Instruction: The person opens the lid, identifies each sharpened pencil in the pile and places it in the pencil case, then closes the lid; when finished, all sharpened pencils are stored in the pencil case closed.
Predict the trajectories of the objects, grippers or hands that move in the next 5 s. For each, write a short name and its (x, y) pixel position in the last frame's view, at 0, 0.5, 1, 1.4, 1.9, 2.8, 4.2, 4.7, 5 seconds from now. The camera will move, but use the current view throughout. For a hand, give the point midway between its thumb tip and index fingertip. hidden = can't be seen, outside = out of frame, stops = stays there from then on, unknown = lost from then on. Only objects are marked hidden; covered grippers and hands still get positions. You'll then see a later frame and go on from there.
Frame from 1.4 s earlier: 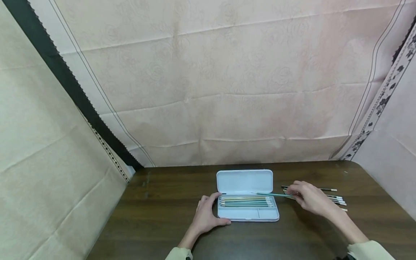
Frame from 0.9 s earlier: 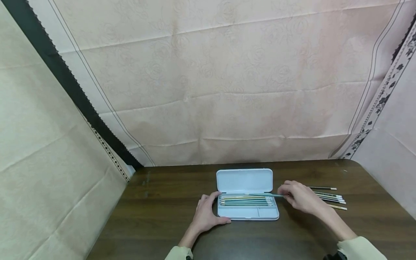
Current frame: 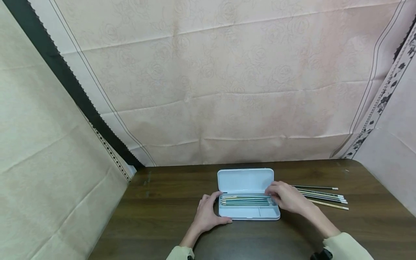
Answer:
light blue hinged pencil case: (247, 194) (247, 194) (247, 194) (247, 194) (247, 194) (247, 194) (248, 198) (248, 201) (249, 203)
left hand: (226, 206) (227, 206) (227, 206) (227, 205) (226, 205) (225, 205) (224, 205) (216, 193) (222, 191)
right hand: (267, 197) (261, 198) (257, 198) (256, 198) (259, 191) (273, 170) (269, 182) (270, 187) (270, 191)

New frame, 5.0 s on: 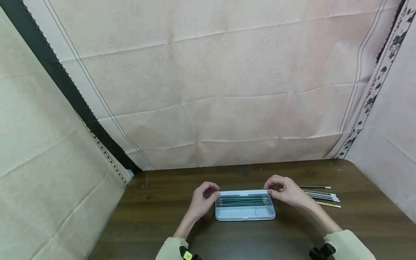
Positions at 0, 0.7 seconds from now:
left hand: (217, 191) (223, 205)
right hand: (265, 191) (266, 203)

